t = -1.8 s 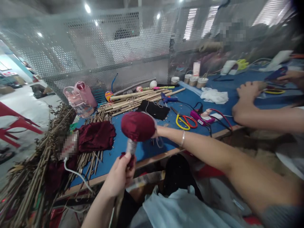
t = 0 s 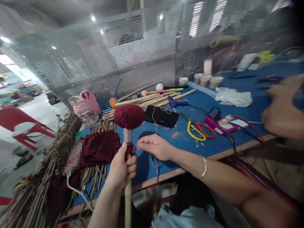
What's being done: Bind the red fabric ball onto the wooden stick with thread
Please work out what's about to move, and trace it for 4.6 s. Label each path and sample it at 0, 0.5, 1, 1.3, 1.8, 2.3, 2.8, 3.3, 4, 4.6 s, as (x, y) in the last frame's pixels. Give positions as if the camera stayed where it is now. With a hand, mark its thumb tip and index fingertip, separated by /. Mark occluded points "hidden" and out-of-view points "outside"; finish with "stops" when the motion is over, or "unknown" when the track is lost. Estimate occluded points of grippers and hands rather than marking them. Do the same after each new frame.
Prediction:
wooden stick with red fabric ball: (128, 135) (133, 133) (99, 159) (93, 158) (131, 117) (134, 123) (138, 127) (141, 124) (139, 127) (137, 127)
thin grey thread: (155, 162) (162, 159) (157, 157) (154, 156) (150, 154) (156, 151) (157, 153) (157, 150) (158, 153) (162, 154)
left hand: (127, 140)/(133, 151) (132, 139)/(135, 150) (102, 166)/(108, 166) (100, 164)/(98, 173) (131, 121)/(134, 127) (134, 128)/(136, 133) (137, 131)/(136, 133) (140, 132)/(141, 137) (137, 133)/(134, 128) (136, 130)/(140, 138)

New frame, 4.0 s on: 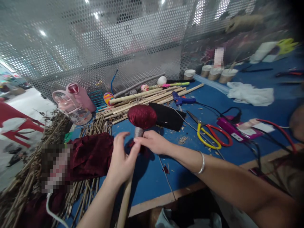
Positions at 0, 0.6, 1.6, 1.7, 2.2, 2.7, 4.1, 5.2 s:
wooden stick with red fabric ball: (139, 132) (135, 133) (138, 136) (138, 137) (135, 142) (131, 138) (136, 143) (136, 140)
thin grey thread: (164, 170) (169, 171) (172, 172) (172, 173) (173, 175) (174, 172) (178, 181) (183, 174)
left hand: (136, 142)/(132, 135) (135, 140)/(139, 149) (143, 154)/(143, 143) (143, 156)/(143, 142) (141, 142)/(141, 148) (128, 144)/(135, 149) (149, 154)/(144, 150) (139, 151)/(140, 152)
right hand: (134, 140)/(139, 147) (133, 145)/(139, 150) (134, 144)/(145, 151) (133, 144)/(144, 152) (136, 152)/(141, 159) (140, 143)/(138, 149) (132, 152)/(137, 158) (136, 147)/(142, 154)

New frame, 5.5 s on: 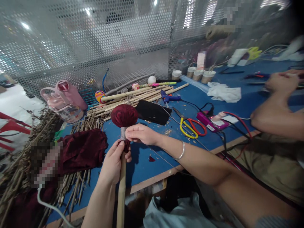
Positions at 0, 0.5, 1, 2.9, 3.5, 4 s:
wooden stick with red fabric ball: (124, 132) (126, 130) (124, 133) (103, 171) (98, 158) (122, 160)
thin grey thread: (162, 158) (161, 159) (161, 158) (169, 165) (120, 168) (161, 181)
left hand: (126, 141)/(126, 143) (126, 145)/(123, 139) (133, 142)/(131, 139) (101, 190)/(113, 183) (96, 173)/(107, 164) (123, 164)/(126, 165)
right hand: (125, 135)/(132, 141) (121, 134)/(126, 138) (122, 138)/(125, 142) (122, 161)/(120, 161) (136, 183)/(137, 181) (103, 159)/(113, 158)

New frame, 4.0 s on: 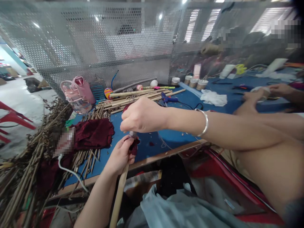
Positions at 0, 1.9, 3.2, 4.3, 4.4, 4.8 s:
wooden stick with red fabric ball: (133, 135) (117, 136) (136, 145) (137, 142) (136, 143) (139, 145)
thin grey thread: (162, 141) (169, 139) hidden (160, 150) (161, 151) (162, 155)
left hand: (134, 137)/(135, 140) (118, 142)/(121, 148) (138, 151)/(138, 154) (137, 148)/(137, 151) (137, 148)/(137, 152) (138, 149)/(138, 156)
right hand: (125, 125)/(129, 128) (134, 143)/(133, 147) unknown

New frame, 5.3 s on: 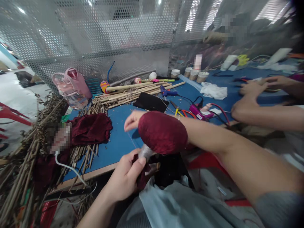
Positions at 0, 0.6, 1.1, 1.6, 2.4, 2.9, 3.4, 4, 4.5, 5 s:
wooden stick with red fabric ball: (145, 152) (128, 134) (131, 143) (142, 142) (130, 145) (120, 106) (124, 106) (123, 108) stops
thin grey thread: (149, 148) (135, 146) (164, 156) (151, 137) (162, 139) (145, 115) stops
blue hot glue gun: (167, 93) (167, 93) (167, 93) (167, 93) (167, 93) (167, 93) (157, 96) (142, 100) (139, 104) (140, 103)
left hand: (143, 154)/(144, 162) (130, 144)/(129, 140) (136, 144)/(135, 142) (142, 152)/(143, 152) (131, 151)/(132, 151) (122, 112)/(121, 118) (125, 109)/(124, 114) (125, 113)/(125, 117) stops

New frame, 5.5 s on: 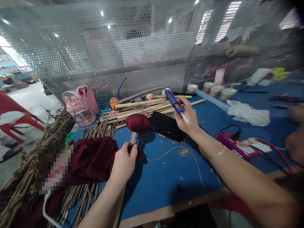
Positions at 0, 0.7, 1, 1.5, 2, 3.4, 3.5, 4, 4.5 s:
wooden stick with red fabric ball: (134, 137) (142, 163) (136, 179) (155, 193) (136, 193) (168, 207) (165, 205) (160, 203) (160, 216)
thin grey thread: (167, 153) (153, 179) (151, 184) (144, 175) hidden (174, 178) (173, 177) (169, 191) hidden
blue hot glue gun: (174, 101) (171, 115) stops
left hand: (136, 145)/(136, 149) (145, 181)/(144, 177) (138, 199)/(139, 195) (157, 218)/(158, 215) (139, 218)/(139, 216) outside/(162, 211) outside/(154, 206) outside/(154, 208) outside/(148, 221)
right hand: (175, 112)/(177, 99) (168, 207)/(146, 170) (170, 217)/(168, 208) (136, 174)/(137, 167) unknown

